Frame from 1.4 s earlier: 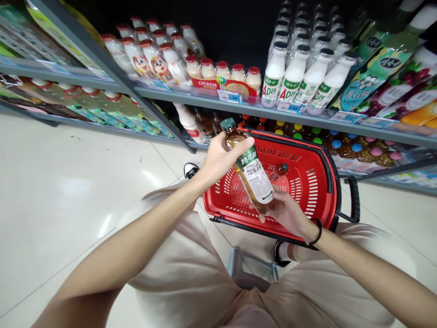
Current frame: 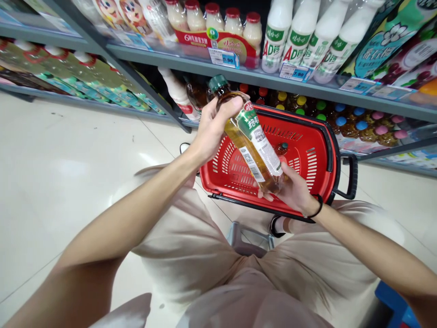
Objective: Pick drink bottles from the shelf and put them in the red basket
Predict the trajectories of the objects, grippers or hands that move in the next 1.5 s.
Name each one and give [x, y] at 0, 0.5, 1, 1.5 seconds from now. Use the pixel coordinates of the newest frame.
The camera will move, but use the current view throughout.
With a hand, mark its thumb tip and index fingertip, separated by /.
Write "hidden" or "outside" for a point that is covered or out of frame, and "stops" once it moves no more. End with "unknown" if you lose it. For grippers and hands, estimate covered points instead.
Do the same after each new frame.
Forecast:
amber drink bottle with green cap and label: [249, 137] [250, 128] [248, 124] [255, 125]
left hand: [243, 95]/[247, 100] [243, 102]/[242, 101] [235, 97]/[243, 84] [244, 104]/[243, 95]
right hand: [281, 162]/[261, 175] [283, 154]/[261, 171] [287, 153]/[265, 171] [288, 149]/[265, 171]

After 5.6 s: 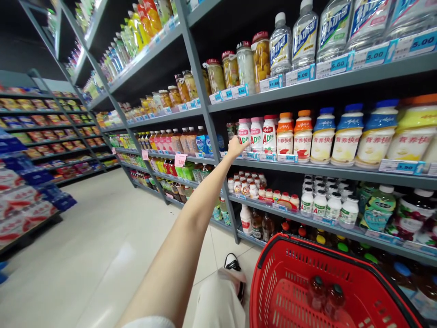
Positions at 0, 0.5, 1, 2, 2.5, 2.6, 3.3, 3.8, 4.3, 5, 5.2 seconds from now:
white AD milk bottle with pink cap: [244, 135] [237, 132] [277, 215] [314, 273] [313, 277] [313, 276] [313, 276] [312, 276] [313, 278] [308, 276] [306, 277]
left hand: [248, 144]/[243, 141] [242, 139]/[235, 135] [283, 206]/[276, 206] [323, 279]/[316, 264] [322, 281]/[315, 266] [320, 276]/[315, 266] [319, 270]/[315, 267] [319, 273]/[314, 268] [321, 277]/[315, 268] stops

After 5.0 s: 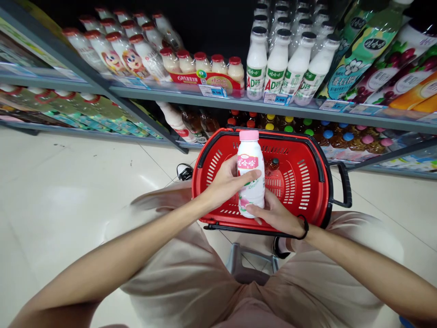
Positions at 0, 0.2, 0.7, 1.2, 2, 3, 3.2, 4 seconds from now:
left hand: [264, 174]/[256, 167] [265, 174]/[259, 167] [265, 173]/[259, 167] [262, 168]/[252, 169] [259, 162]/[251, 168] [247, 145]/[250, 156] [242, 143]/[246, 155] [248, 174]/[242, 168]
right hand: [243, 206]/[244, 196] [241, 207]/[242, 190] [240, 207]/[241, 191] [242, 207]/[241, 192] [242, 206]/[241, 192] [271, 173]/[246, 199] [267, 176]/[244, 199] [242, 222]/[252, 216]

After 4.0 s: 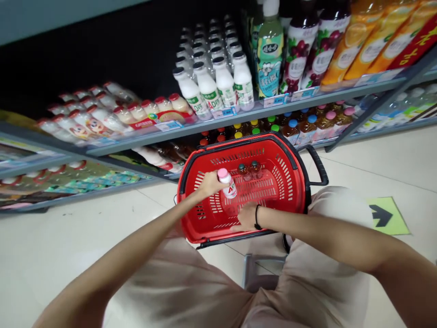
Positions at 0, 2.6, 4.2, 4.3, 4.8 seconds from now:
white AD milk bottle with pink cap: [227, 184] [267, 177] stops
white AD milk bottle with pink cap: hidden hidden [189, 174] [192, 164] [215, 178]
right hand: [233, 231]/[244, 222] [243, 233]/[243, 230] unknown

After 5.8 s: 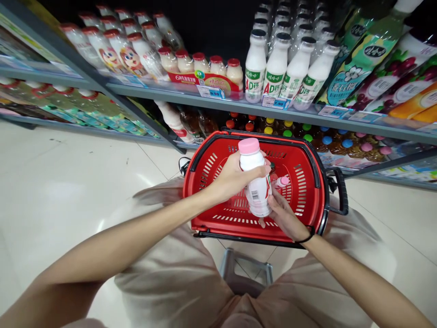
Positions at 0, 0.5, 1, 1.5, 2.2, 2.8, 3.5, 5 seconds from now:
left hand: [273, 170]/[266, 160] [268, 171]/[261, 163] [268, 170]/[260, 161] [268, 171]/[262, 164] [267, 170]/[262, 163] [267, 171]/[262, 164] [268, 170]/[262, 164] [255, 151]/[260, 162]
right hand: [268, 197]/[258, 194] [264, 199]/[254, 193] [263, 197]/[252, 192] [264, 199]/[254, 197] [263, 199]/[253, 194] [263, 198]/[253, 196] [263, 199]/[253, 197] [263, 198]/[261, 207]

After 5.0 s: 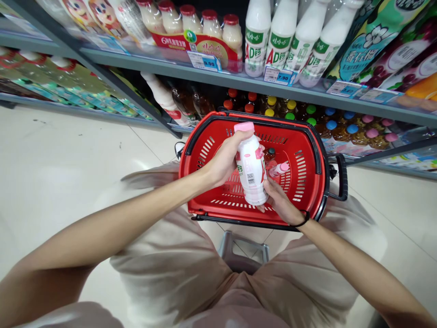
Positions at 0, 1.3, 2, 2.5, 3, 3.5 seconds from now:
white AD milk bottle with pink cap: [251, 164] [256, 163] [254, 163] [254, 163] [250, 155] [252, 154]
left hand: [255, 130]/[260, 143] [260, 136]/[261, 142] [260, 136]/[261, 140] [260, 137]/[260, 142] [253, 126]/[251, 138] [244, 118]/[243, 132]
right hand: [262, 182]/[260, 191] [271, 177]/[259, 192] [266, 182]/[262, 190] [263, 185]/[258, 189] [254, 193]/[256, 183] [274, 175]/[257, 187]

